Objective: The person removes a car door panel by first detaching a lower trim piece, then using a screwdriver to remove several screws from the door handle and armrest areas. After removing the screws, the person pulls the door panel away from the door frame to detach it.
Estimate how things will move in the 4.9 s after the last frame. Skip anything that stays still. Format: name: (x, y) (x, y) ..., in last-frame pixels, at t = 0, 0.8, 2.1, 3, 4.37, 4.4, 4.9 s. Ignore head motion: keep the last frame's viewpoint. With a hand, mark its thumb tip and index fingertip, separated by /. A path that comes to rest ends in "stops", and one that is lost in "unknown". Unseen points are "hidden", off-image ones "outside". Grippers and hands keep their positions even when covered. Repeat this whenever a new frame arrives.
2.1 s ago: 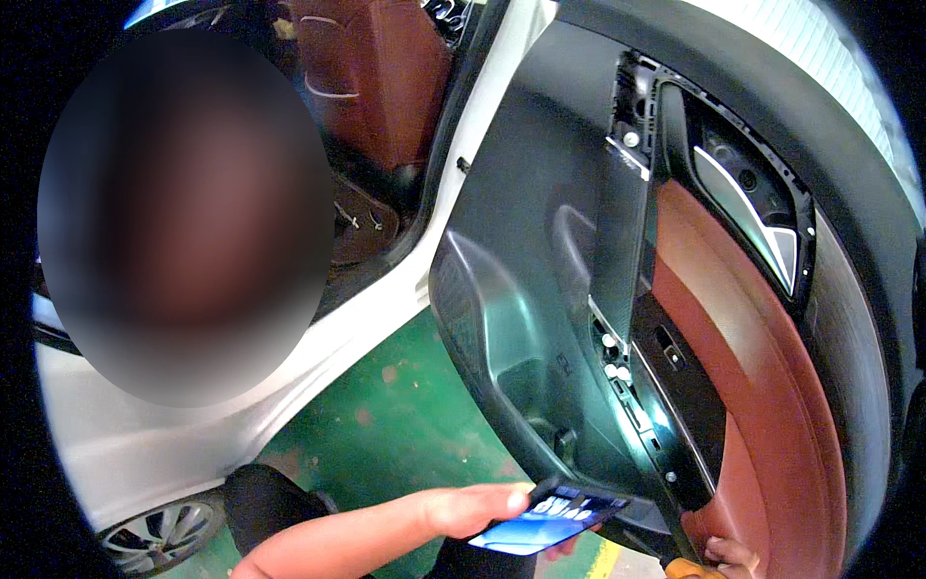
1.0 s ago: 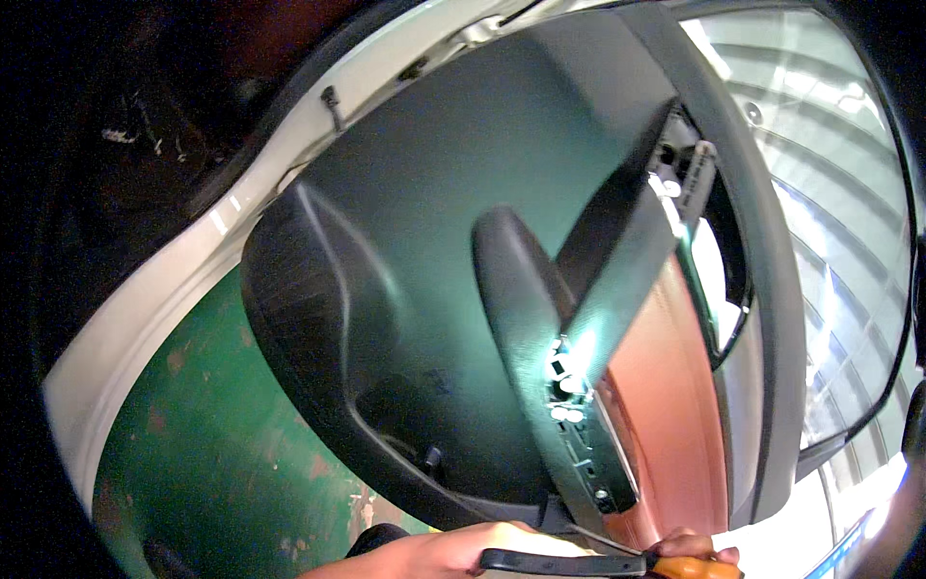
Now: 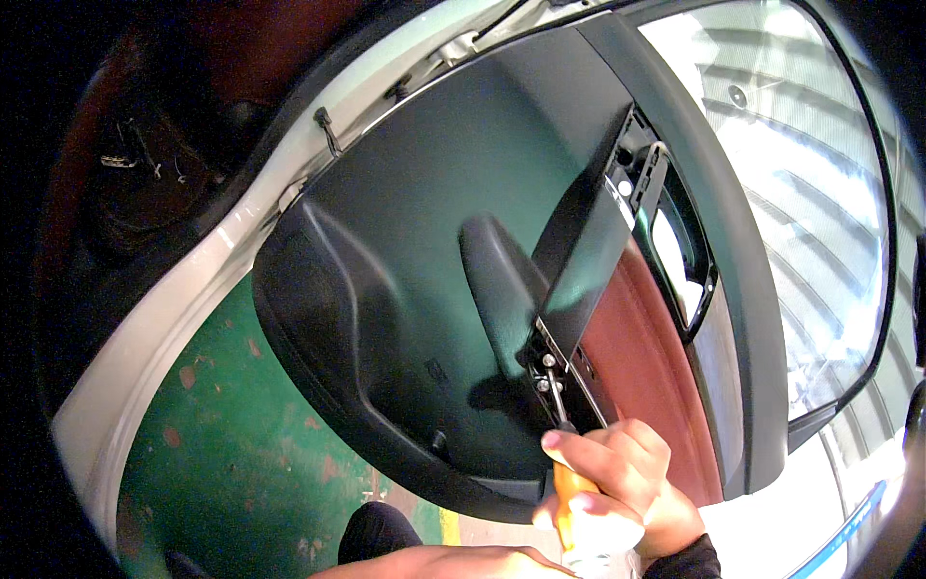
black smartphone: hidden hidden hidden (521, 552) hidden hidden outside
orange-handled screwdriver: (572, 478) (646, 485) (627, 477) (456, 479) (416, 469) (393, 477) (250, 503)
left hand: outside outside outside (373, 554)/(563, 560) outside outside outside/(541, 571)
right hand: (545, 501)/(551, 478) (659, 543)/(699, 466) (649, 573)/(720, 499) (556, 526)/(576, 494) (390, 496)/(404, 454) (376, 499)/(389, 462) (350, 523)/(356, 514)

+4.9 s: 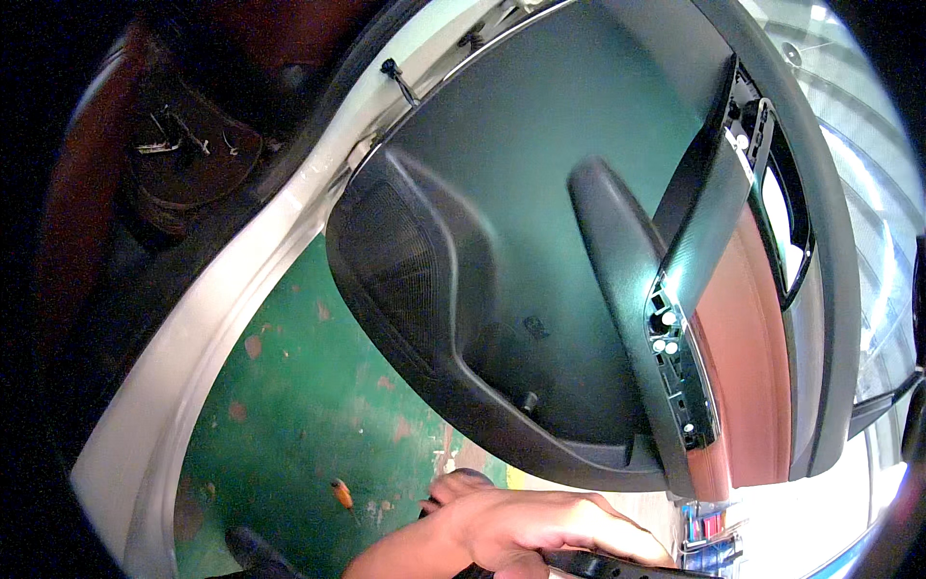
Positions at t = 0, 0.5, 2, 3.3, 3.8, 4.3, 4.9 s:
black smartphone: (608, 567) outside hidden (581, 561) (570, 563) (582, 546) (576, 559)
left hand: outside/(661, 547) outside outside/(665, 576) (431, 565)/(632, 562) (381, 533)/(609, 564) (423, 543)/(609, 556) (386, 524)/(618, 572)
right hand: (427, 490)/(434, 480) (627, 528)/(651, 527) (576, 554)/(595, 543) (597, 553)/(609, 537) (577, 563)/(586, 550) (603, 500)/(618, 476) (595, 490)/(605, 468)

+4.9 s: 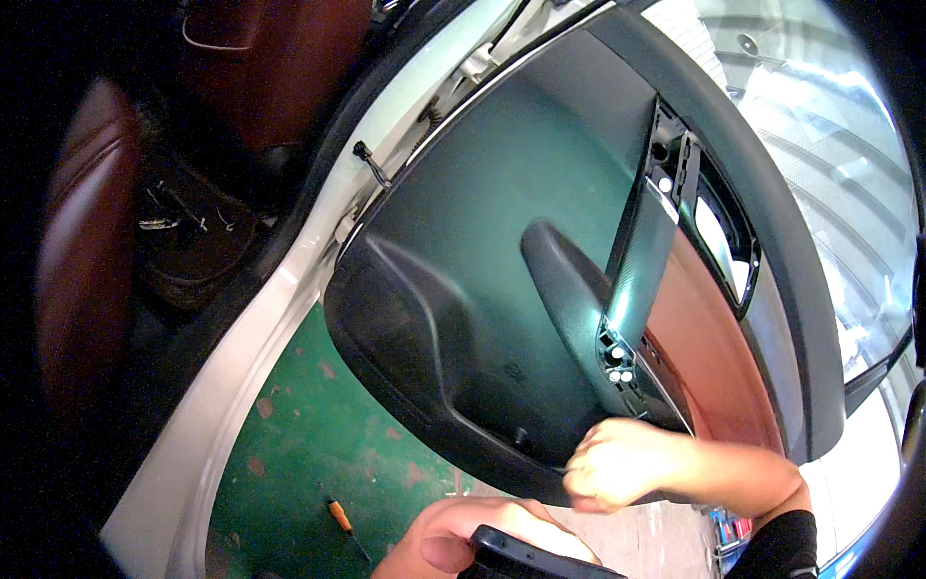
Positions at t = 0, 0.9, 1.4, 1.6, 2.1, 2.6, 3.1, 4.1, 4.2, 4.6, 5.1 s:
black smartphone: (543, 559) (538, 569) (550, 559) (566, 575) (527, 567) (478, 547) (495, 550) (520, 550) (520, 553) (536, 555) (543, 562)
left hand: (389, 538)/(587, 571) (365, 537)/(580, 574) (458, 541)/(602, 543) outside/(605, 550) (407, 567)/(572, 558) (415, 561)/(582, 570) (505, 537)/outside (418, 561)/(593, 570) (417, 566)/(594, 573) (415, 566)/(590, 577) (409, 557)/(599, 577)
right hand: (578, 508)/(585, 488) (576, 560)/(579, 540) (597, 569)/(603, 552) (581, 519)/(593, 507) (578, 562)/(590, 548) (620, 411)/(632, 391) (589, 391)/(613, 358) (608, 383)/(620, 367) (605, 382)/(613, 363) (607, 381)/(614, 367) (602, 384)/(615, 372)

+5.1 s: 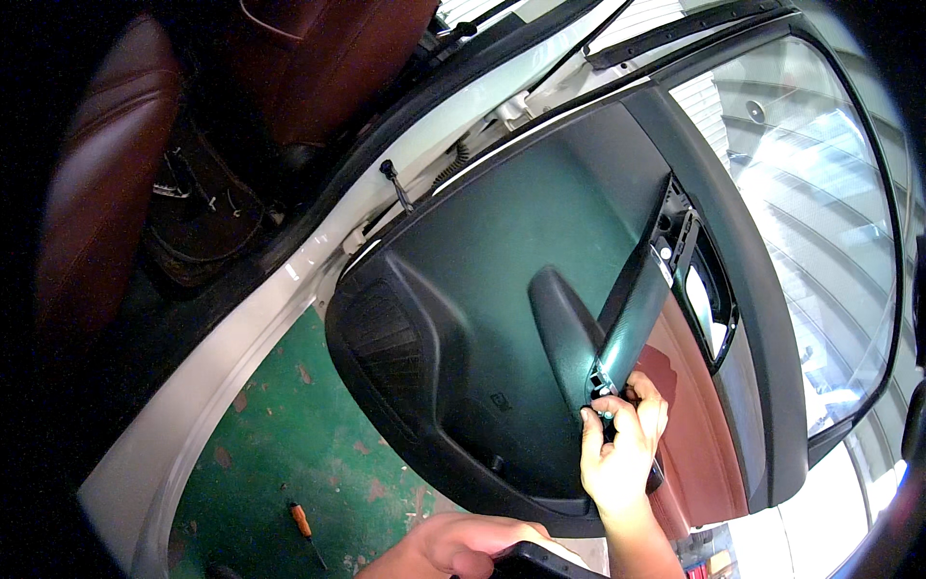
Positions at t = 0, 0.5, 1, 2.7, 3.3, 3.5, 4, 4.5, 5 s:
black smartphone: (543, 563) (540, 564) (556, 500) hidden hidden hidden hidden hidden hidden
left hand: (429, 553)/outside (445, 560)/outside (495, 541)/(571, 499) (284, 369)/(306, 377) (327, 367)/(347, 353) (316, 325)/(334, 320) (401, 454)/(407, 437) (480, 511)/(476, 487) (472, 503)/(461, 478)
right hand: (591, 417)/(604, 407) (596, 411)/(609, 405) (556, 532)/(548, 520) (503, 491)/(504, 481) (512, 493)/(514, 486) (515, 490)/(518, 483) (519, 490)/(521, 483) stops

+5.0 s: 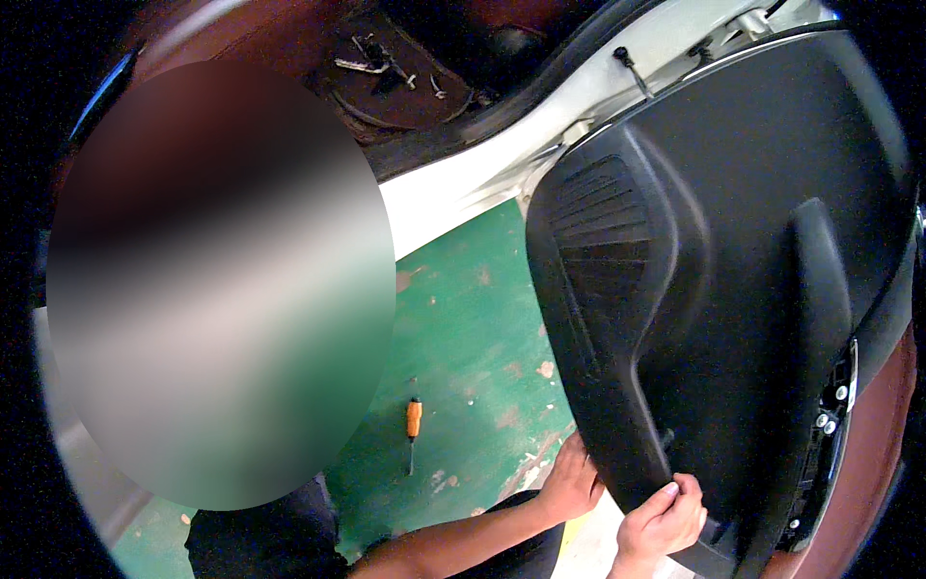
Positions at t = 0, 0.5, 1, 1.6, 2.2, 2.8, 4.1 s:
orange-handled screwdriver: (414, 423) (414, 423) (414, 423) (430, 406) (470, 364) (483, 356) (592, 536)
small dark screw: hidden hidden hidden hidden hidden (655, 509) (778, 507)
left hand: (604, 477)/(610, 444) (567, 465)/(580, 451) (458, 415)/(454, 385) (440, 450)/(456, 435) (504, 370)/(494, 270) (483, 315)/(448, 233) (586, 578)/(586, 546)
right hand: (675, 487)/(681, 478) (660, 489)/(668, 483) (658, 488)/(667, 483) (643, 494)/(656, 481) (643, 521)/(654, 516) (651, 523)/(664, 493) (734, 548)/(754, 502)

